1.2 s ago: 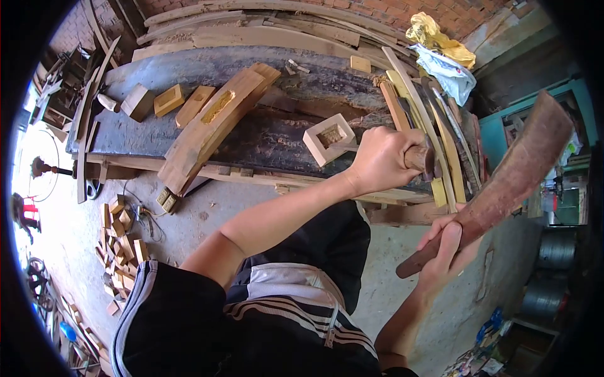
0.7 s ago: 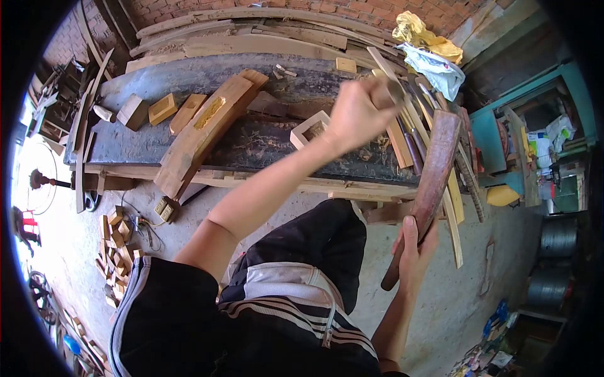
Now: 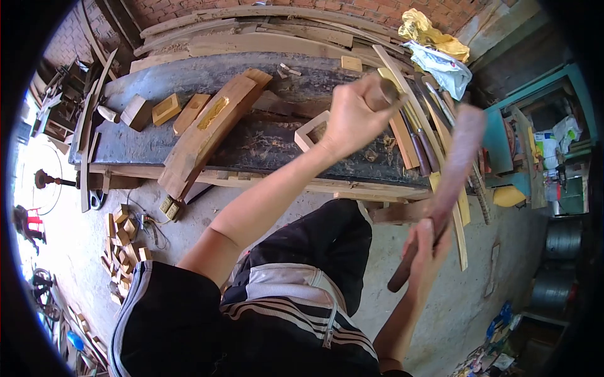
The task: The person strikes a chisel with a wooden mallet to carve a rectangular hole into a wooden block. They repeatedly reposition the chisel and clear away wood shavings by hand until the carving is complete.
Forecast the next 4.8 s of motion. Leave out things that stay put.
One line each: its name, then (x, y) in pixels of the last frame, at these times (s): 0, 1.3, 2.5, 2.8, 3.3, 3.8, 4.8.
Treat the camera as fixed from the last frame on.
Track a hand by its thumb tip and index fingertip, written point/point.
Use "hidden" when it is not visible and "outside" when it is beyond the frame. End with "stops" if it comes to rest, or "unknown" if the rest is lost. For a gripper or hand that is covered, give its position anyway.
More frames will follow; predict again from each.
dark wooden club mallet: (444, 196) (434, 205) (428, 167) (426, 199) (426, 219) (420, 220) (417, 213)
wooden-handled chisel: (372, 100) (347, 79) (381, 143) (339, 71) (268, 148) (274, 113) (363, 96)
pale square block with carved hole: (314, 133) (314, 133) (314, 133) (314, 133) (331, 135) (316, 141) (316, 141)
left hand: (405, 98)/(391, 96) (382, 67)/(371, 77) (409, 151)/(406, 137) (374, 61)/(363, 76) (328, 160)/(320, 123) (331, 120)/(337, 92) (401, 104)/(384, 99)
right hand: (423, 218)/(424, 211) (418, 228)/(418, 219) (407, 200)/(423, 179) (409, 223)/(413, 216) (410, 237)/(411, 235) (406, 236)/(405, 236) (402, 228)/(402, 231)

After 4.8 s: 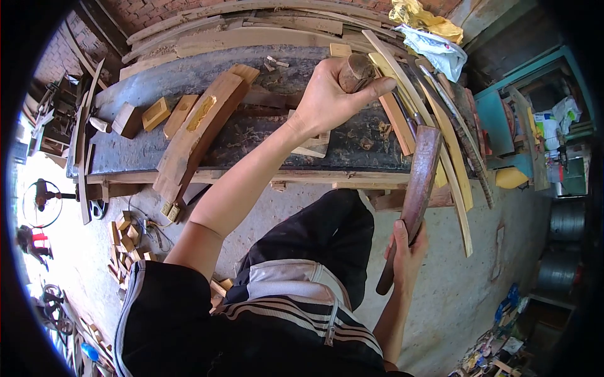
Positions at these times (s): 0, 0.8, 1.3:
dark wooden club mallet: (416, 203) (415, 135) (487, 161)
wooden-handled chisel: (349, 83) (356, 137) (369, 143)
left hand: (390, 88)/(373, 84) (401, 143)/(408, 124) (392, 155)/(391, 142)
right hand: (401, 220)/(401, 222) (401, 182)/(425, 158) (424, 204)/(445, 183)

